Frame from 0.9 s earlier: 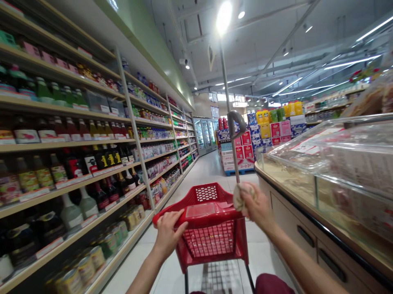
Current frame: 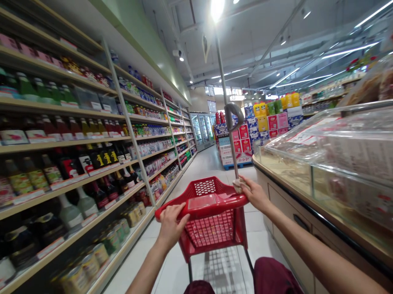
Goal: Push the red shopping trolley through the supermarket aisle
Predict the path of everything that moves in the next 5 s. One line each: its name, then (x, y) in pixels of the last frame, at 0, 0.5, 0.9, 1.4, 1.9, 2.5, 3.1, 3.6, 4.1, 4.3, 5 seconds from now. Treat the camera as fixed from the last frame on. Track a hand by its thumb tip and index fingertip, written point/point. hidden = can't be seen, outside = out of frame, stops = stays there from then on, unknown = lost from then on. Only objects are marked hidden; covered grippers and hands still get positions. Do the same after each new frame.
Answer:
white wiping cloth: (238, 185) (238, 187) (239, 189) (237, 189) (211, 197) (237, 193) (237, 191) (225, 195) (201, 202) (213, 207) (201, 205)
left hand: (187, 214)/(186, 204) (200, 210)/(197, 199) (198, 219)/(196, 201) (198, 219)/(194, 200) (204, 218)/(200, 200) (213, 216)/(205, 198) (206, 217)/(202, 201) (196, 216)/(195, 201) (196, 217)/(198, 194) (213, 213)/(217, 194) (197, 206)/(199, 197)
right hand: (241, 186)/(236, 181) (240, 184)/(237, 187) (239, 190)/(238, 185) (242, 192)/(238, 187) (218, 201)/(210, 196) (233, 196)/(227, 190) (239, 187)/(237, 181) (227, 203)/(220, 192) (209, 205)/(203, 190) (216, 194)/(212, 179) (221, 195)/(219, 183)

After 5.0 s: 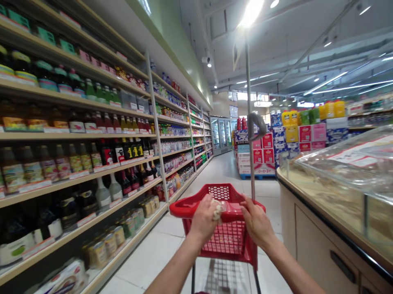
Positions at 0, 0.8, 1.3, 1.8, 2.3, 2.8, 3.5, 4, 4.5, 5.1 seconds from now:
white wiping cloth: (218, 212) (220, 209) (230, 214) (228, 213) (196, 206) (194, 212) (182, 211) (205, 207) (229, 212) (203, 207)
left hand: (214, 212)/(217, 204) (219, 209)/(221, 206) (225, 212)/(226, 200) (220, 212)/(227, 205) (204, 207)/(208, 200) (200, 211)/(205, 202) (185, 212)/(190, 202) (209, 208)/(214, 201) (220, 207)/(224, 201) (210, 207)/(213, 199)
right hand: (242, 207)/(239, 193) (241, 218)/(239, 200) (241, 218)/(241, 199) (238, 221)/(238, 202) (235, 222)/(235, 202) (236, 221)/(236, 203) (239, 224)/(236, 207) (242, 221)/(239, 205) (243, 218)/(240, 203) (241, 218)/(240, 203)

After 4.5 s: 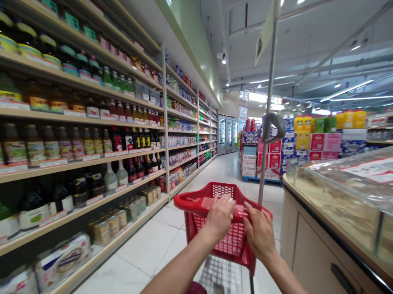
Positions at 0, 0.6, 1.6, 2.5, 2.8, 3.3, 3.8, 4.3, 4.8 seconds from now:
white wiping cloth: (231, 210) (206, 202) (228, 206) (213, 206) (230, 205) (230, 207) (207, 200) (196, 197) (213, 205)
left hand: (223, 204)/(227, 199) (213, 203)/(217, 196) (221, 211)/(227, 201) (206, 207)/(213, 198) (224, 203)/(229, 197) (224, 205)/(229, 199) (211, 200)/(216, 195) (205, 197)/(208, 192) (213, 203)/(217, 196)

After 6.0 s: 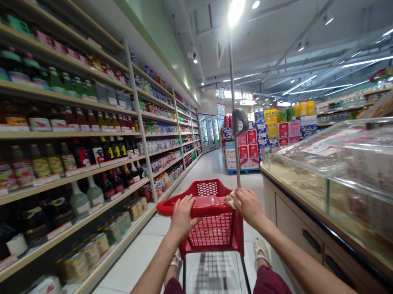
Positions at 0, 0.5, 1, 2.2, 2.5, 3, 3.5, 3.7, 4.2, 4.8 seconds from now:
red shopping trolley: (208, 217) (206, 214) (205, 216) (206, 218) (205, 217) (203, 215) (200, 221) (199, 222) (198, 227) (196, 226)
white wiping cloth: (231, 199) (241, 189) (236, 194) (217, 191) (230, 184) (235, 185) (239, 191) (230, 195) (238, 195) (236, 200)
left hand: (197, 217)/(196, 198) (195, 215)/(193, 198) (197, 215)/(195, 198) (201, 215)/(195, 208) (213, 215)/(210, 201) (219, 211)/(215, 203) (210, 229)/(205, 212) (214, 235)/(208, 214) (214, 241)/(210, 217) (212, 244)/(210, 216)
right hand: (228, 198)/(226, 198) (240, 189)/(236, 193) (233, 197)/(228, 193) (221, 195)/(215, 192) (228, 190)/(222, 187) (238, 188)/(232, 187) (236, 195)/(232, 192) (230, 198)/(226, 196) (245, 199)/(236, 196) (247, 205)/(237, 198)

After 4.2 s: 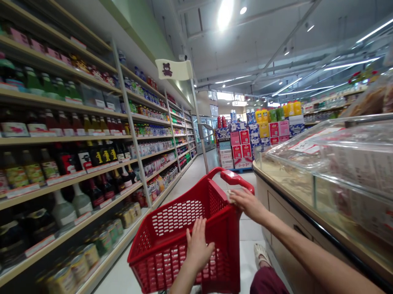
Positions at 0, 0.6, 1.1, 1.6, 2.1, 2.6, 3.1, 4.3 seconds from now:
white wiping cloth: (232, 197) (229, 202) (226, 208) (234, 231) (239, 226) (238, 209) (244, 192) (239, 184)
left hand: (209, 245)/(204, 220) (206, 248)/(204, 219) (209, 248)/(206, 218) (209, 246)/(206, 217) (208, 244)/(205, 217) (205, 240)/(203, 215) (205, 240)/(203, 215) (200, 247)/(199, 221)
right hand: (238, 200)/(229, 197) (240, 206)/(230, 200) (239, 210)/(228, 204) (244, 232)/(233, 223) (247, 237)/(236, 226) (246, 230)/(237, 218) (247, 211)/(238, 201) (238, 199)/(230, 193)

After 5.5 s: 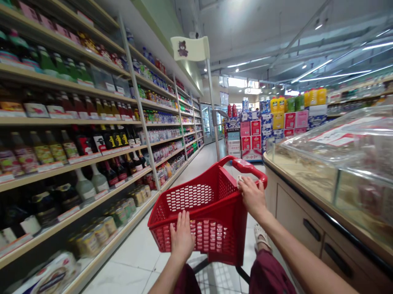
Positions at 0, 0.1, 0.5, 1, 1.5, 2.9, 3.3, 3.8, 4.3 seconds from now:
white wiping cloth: (241, 182) (227, 193) (232, 189) (227, 194) (252, 174) (227, 196) (225, 196) (244, 180) (253, 174)
right hand: (239, 194)/(231, 187) (234, 199)/(225, 192) (241, 197)/(231, 190) (239, 197)/(228, 191) (250, 188)/(242, 181) (239, 197)/(229, 191) (238, 199)/(226, 193) (250, 189)/(240, 182) (253, 187)/(244, 181)

